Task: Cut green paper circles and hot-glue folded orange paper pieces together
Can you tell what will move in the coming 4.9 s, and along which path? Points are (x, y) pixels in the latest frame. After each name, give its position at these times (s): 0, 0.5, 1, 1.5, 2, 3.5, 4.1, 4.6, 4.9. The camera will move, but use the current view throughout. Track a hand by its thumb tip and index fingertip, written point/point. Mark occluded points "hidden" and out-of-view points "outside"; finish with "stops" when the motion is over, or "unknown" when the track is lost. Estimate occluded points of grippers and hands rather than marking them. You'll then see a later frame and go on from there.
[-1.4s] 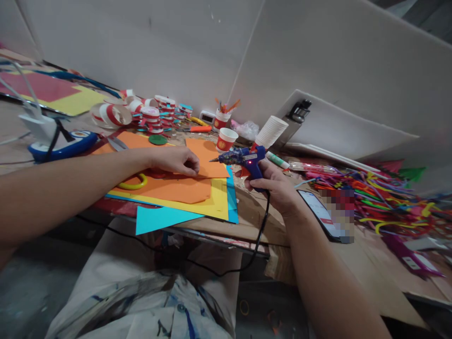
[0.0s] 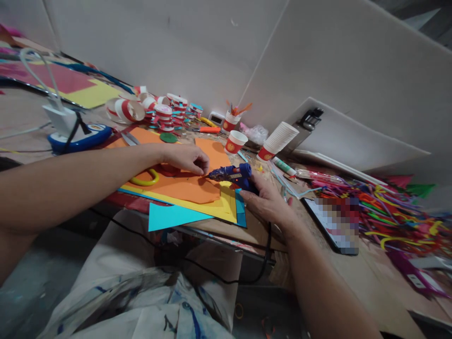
blue hot glue gun: (238, 175) (238, 176) (238, 177) (245, 174) (249, 174) (272, 171) (273, 172) (262, 170) (243, 179)
right hand: (239, 191)/(235, 170) (239, 191)/(234, 170) (239, 191)/(234, 171) (243, 190)/(240, 169) (248, 190)/(245, 166) (268, 185)/(272, 179) (268, 184)/(274, 179) (259, 187)/(260, 171) (244, 196)/(242, 172)

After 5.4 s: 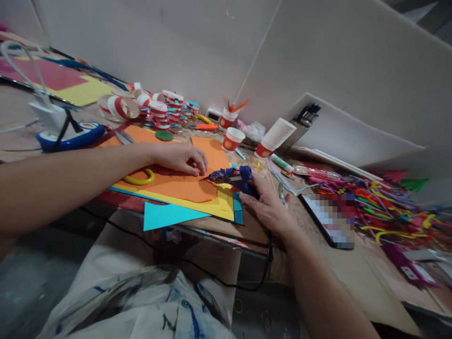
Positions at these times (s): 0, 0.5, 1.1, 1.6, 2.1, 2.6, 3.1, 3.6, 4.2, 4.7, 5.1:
blue hot glue gun: (238, 177) (238, 178) (253, 173) (258, 169) (262, 168) (273, 167) (272, 162) (269, 163) hidden hidden hidden
light blue paper strip: (240, 153) (240, 153) (240, 153) (240, 153) (240, 153) (240, 153) (240, 153) (240, 153) (240, 153) (244, 148) (248, 144)
left hand: (199, 174)/(203, 177) (199, 175)/(203, 177) (199, 175)/(203, 178) (200, 176)/(203, 181) (198, 176)/(205, 180) (196, 176)/(203, 182) (196, 178)/(204, 182) (197, 180)/(195, 182) (197, 177)/(199, 182) stops
right hand: (239, 193)/(235, 171) (239, 194)/(235, 171) (249, 188)/(250, 165) (255, 186)/(256, 165) (258, 185)/(259, 163) (265, 179)/(269, 173) (261, 163)/(267, 164) (264, 154)/(263, 155) (244, 148)/(245, 135) (240, 153)/(243, 152) (244, 152)/(242, 151)

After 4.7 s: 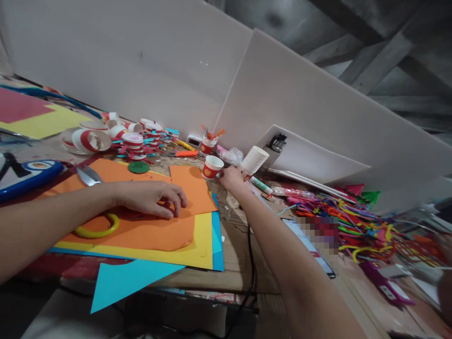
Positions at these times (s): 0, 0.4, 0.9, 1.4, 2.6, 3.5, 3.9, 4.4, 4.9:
light blue paper strip: (223, 175) (226, 171) (230, 166) (178, 176) (178, 183) (183, 198) (185, 197) (173, 189) (144, 182)
left hand: (171, 215)/(175, 220) (171, 215)/(175, 219) (180, 201)/(182, 202) (182, 177)/(173, 183) (174, 183)/(171, 177) (180, 196)/(184, 198) (182, 190)/(181, 194) (175, 189)/(166, 192) (151, 166)/(138, 168)
right hand: (219, 179)/(222, 178) (224, 177)/(222, 176) (232, 174)/(230, 176) (180, 189)/(180, 193) (195, 185)/(194, 189) (192, 187)/(200, 179) (191, 187)/(198, 183) (201, 182)/(202, 180) (199, 212)/(197, 193)

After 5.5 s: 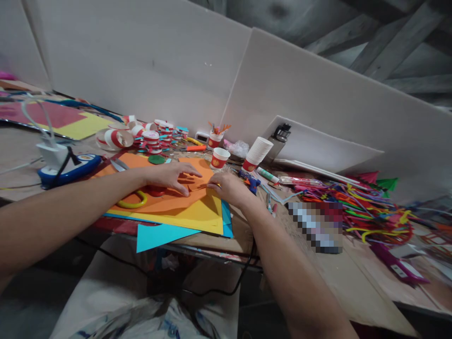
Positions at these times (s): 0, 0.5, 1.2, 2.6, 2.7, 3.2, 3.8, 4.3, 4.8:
folded orange paper piece: (202, 177) (196, 178) (194, 179) (217, 156) (224, 154) (232, 152) (216, 149) (202, 141) (228, 155)
left hand: (189, 193)/(201, 177) (187, 201)/(203, 179) (190, 200)/(201, 181) (205, 143)/(201, 149) (209, 141)/(207, 146) (215, 140)/(218, 142) (195, 121)/(197, 122) (179, 108)/(183, 115) (187, 150)/(185, 147)
right hand: (208, 185)/(207, 187) (207, 183)/(206, 186) (197, 196)/(195, 197) (226, 157)/(224, 155) (230, 155)/(227, 156) (227, 157)/(225, 152) (215, 166)/(213, 165) (206, 175)/(204, 168) (230, 156)/(228, 152)

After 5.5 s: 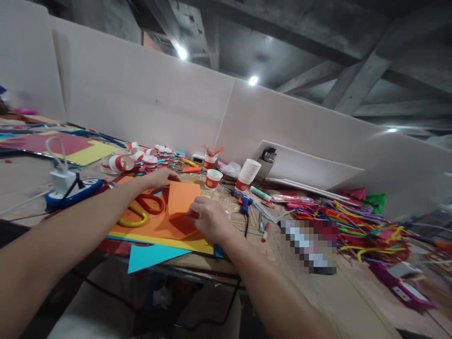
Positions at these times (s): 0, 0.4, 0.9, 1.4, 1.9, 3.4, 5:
folded orange paper piece: (184, 200) (187, 203) (188, 208) (194, 205) (199, 203) (200, 208) (192, 203)
left hand: (176, 187)/(181, 186) (189, 192)/(194, 191) (189, 204)/(194, 202) (181, 209)/(192, 204) (178, 217)/(191, 209) (183, 213)/(186, 206) unknown
right hand: (188, 215)/(189, 218) (188, 220)/(188, 220) (201, 220)/(196, 221) (199, 220)/(204, 216) (202, 204)/(204, 197) (211, 186)/(211, 197) (182, 230)/(184, 213)

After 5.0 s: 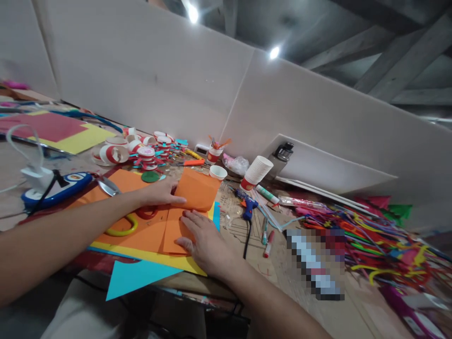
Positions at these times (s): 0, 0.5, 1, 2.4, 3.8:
blue hot glue gun: (249, 204) (248, 201) (259, 195) (263, 188) (217, 209)
right hand: (176, 241)/(180, 219) (244, 203)/(250, 205) (250, 201)/(252, 200) (254, 191)/(256, 189) (213, 220)/(212, 211)

